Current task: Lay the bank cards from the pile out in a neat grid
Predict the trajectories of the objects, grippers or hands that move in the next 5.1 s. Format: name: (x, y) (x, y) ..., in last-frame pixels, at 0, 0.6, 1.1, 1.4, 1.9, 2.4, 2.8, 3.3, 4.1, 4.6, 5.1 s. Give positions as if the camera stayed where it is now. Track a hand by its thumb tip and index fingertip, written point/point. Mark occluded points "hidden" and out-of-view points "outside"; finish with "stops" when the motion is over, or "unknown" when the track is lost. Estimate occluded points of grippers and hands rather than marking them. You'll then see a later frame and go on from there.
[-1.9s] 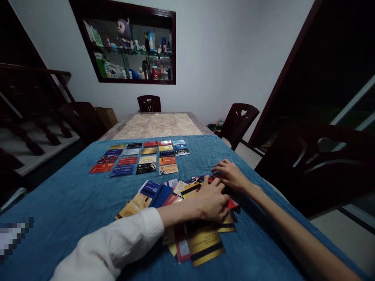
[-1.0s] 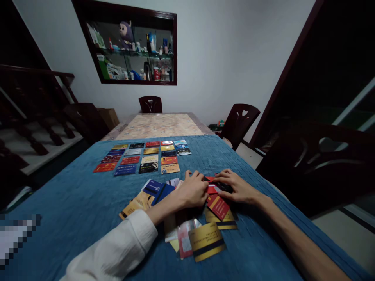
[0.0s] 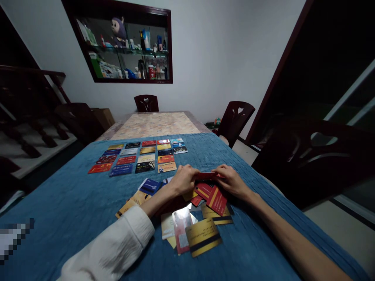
red bank card with gold print: (206, 176) (206, 175) (206, 173) (205, 173) (205, 170) (201, 171) (200, 173) (193, 171) (178, 170) (150, 169) (120, 165)
left hand: (193, 179)/(200, 181) (193, 176)/(198, 176) (194, 177)/(200, 177) (194, 178)/(200, 179) (196, 175)/(201, 176) (197, 173)/(202, 170) (196, 172)/(199, 174) (186, 170)/(189, 171) (172, 174)/(175, 163) (147, 173)/(150, 164) (118, 172)/(124, 161)
right hand: (214, 176)/(210, 175) (215, 177)/(211, 176) (216, 174)/(213, 175) (214, 172)/(211, 171) (213, 168)/(210, 166) (209, 167)/(203, 164) (202, 170)/(198, 167) (199, 174)/(198, 165) (185, 172)/(182, 163) (162, 171)/(156, 162) (135, 169)/(134, 160)

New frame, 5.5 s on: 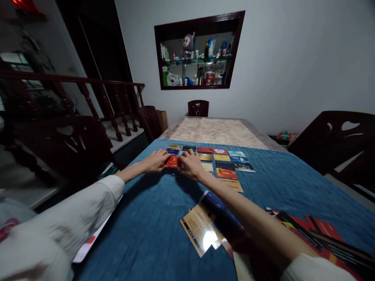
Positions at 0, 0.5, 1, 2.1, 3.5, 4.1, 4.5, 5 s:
red bank card with gold print: (172, 162) (165, 162) (164, 163) (167, 163) stops
dark red bank card: outside outside outside outside outside (319, 267) (300, 245) (291, 236)
left hand: (166, 166)/(172, 158) (157, 167)/(162, 163) (156, 168)/(160, 166) (159, 165)/(160, 164) (279, 244)/(283, 234) outside/(311, 267) (295, 259)/(282, 239) (281, 243)/(269, 235)
right hand: (179, 165)/(180, 162) (171, 166)/(172, 165) (169, 166)/(171, 165) (181, 166)/(180, 166) (290, 211)/(281, 209) (303, 220)/(291, 219) (304, 243)/(287, 227) (301, 249)/(285, 228)

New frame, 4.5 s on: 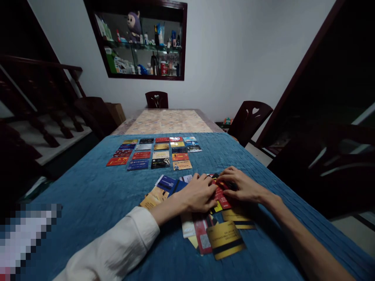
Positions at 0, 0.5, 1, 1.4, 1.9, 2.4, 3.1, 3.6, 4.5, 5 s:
dark red bank card: (221, 194) (217, 190) (217, 181) (213, 179) (213, 176) (215, 174) (207, 172) (206, 169) (202, 171) (194, 171)
left hand: (218, 203)/(213, 194) (212, 197)/(206, 195) (207, 185)/(205, 186) (200, 180)/(207, 180) (200, 179)/(206, 180) (202, 178)/(207, 174) (203, 170)/(206, 173) (197, 168)/(200, 168) (193, 174)/(197, 162) (186, 174)/(189, 163)
right hand: (224, 191)/(216, 186) (222, 196)/(215, 186) (222, 183)/(217, 185) (221, 182)/(216, 181) (223, 179)/(219, 179) (221, 171)/(217, 171) (210, 172)/(205, 166) (209, 175)/(208, 166) (208, 174)/(208, 164) (201, 174)/(200, 163)

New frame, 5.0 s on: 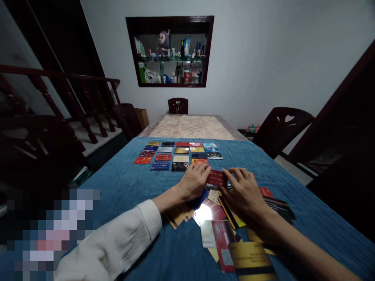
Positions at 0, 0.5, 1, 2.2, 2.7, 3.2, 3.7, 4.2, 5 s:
dark red bank card: (216, 178) (196, 165) (174, 154) (163, 155) (163, 156) (164, 155) (167, 156) stops
left hand: (207, 179)/(211, 169) (183, 168)/(192, 160) (167, 161)/(173, 154) (155, 160)/(158, 160) (155, 160)/(160, 160) (156, 160)/(159, 160) (165, 156)/(167, 157) (192, 167)/(195, 167) (222, 211)/(235, 209)
right hand: (224, 182)/(222, 170) (205, 172)/(201, 161) (184, 161)/(182, 153) (171, 160)/(170, 158) (170, 160)/(169, 159) (170, 160)/(169, 158) (188, 159)/(185, 159) (213, 169)/(210, 170) (236, 189)/(232, 189)

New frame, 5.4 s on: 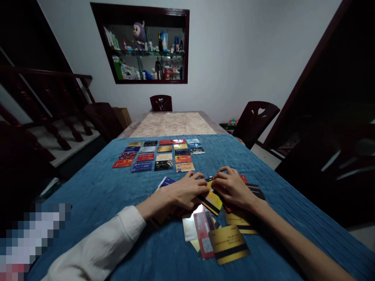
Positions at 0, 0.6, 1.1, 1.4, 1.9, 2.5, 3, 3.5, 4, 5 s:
yellow bank card: (212, 198) (205, 193) (204, 187) (204, 185) (204, 183) (204, 183) (205, 182) (205, 181) stops
left hand: (199, 202)/(208, 198) (199, 198)/(201, 194) (198, 186)/(200, 190) (190, 184)/(198, 186) (189, 183)/(196, 185) (191, 185)/(199, 184) (194, 183)/(199, 181) (194, 183)/(199, 179) (193, 181)/(198, 178) (195, 185)/(201, 172)
right hand: (214, 186)/(211, 187) (207, 203)/(205, 192) (211, 189)/(206, 187) (214, 187)/(207, 184) (215, 186)/(211, 184) (216, 184)/(211, 181) (216, 182)/(209, 176) (213, 185)/(207, 175) (215, 184)/(207, 173) (215, 181)/(210, 172)

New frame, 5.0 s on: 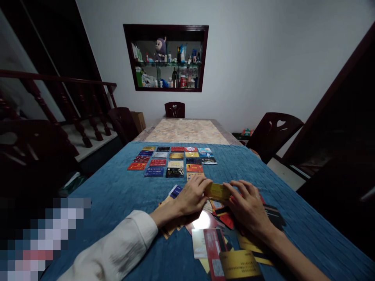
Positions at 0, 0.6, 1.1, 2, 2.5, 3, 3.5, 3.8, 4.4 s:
yellow bank card: (217, 191) (216, 185) (215, 174) (213, 168) stops
left hand: (207, 197)/(214, 184) (205, 189)/(211, 176) (206, 181)/(210, 170) (208, 173)/(206, 169) (208, 173)/(207, 170) (208, 171)/(208, 171) (233, 199)/(229, 191) (256, 236)/(242, 211) (250, 236)/(241, 218)
right hand: (228, 196)/(223, 185) (225, 189)/(220, 178) (224, 179)/(218, 168) (220, 173)/(216, 166) (219, 173)/(216, 167) (219, 172)/(216, 168) (222, 173)/(219, 166) (227, 180)/(223, 176) (231, 193)/(228, 194)

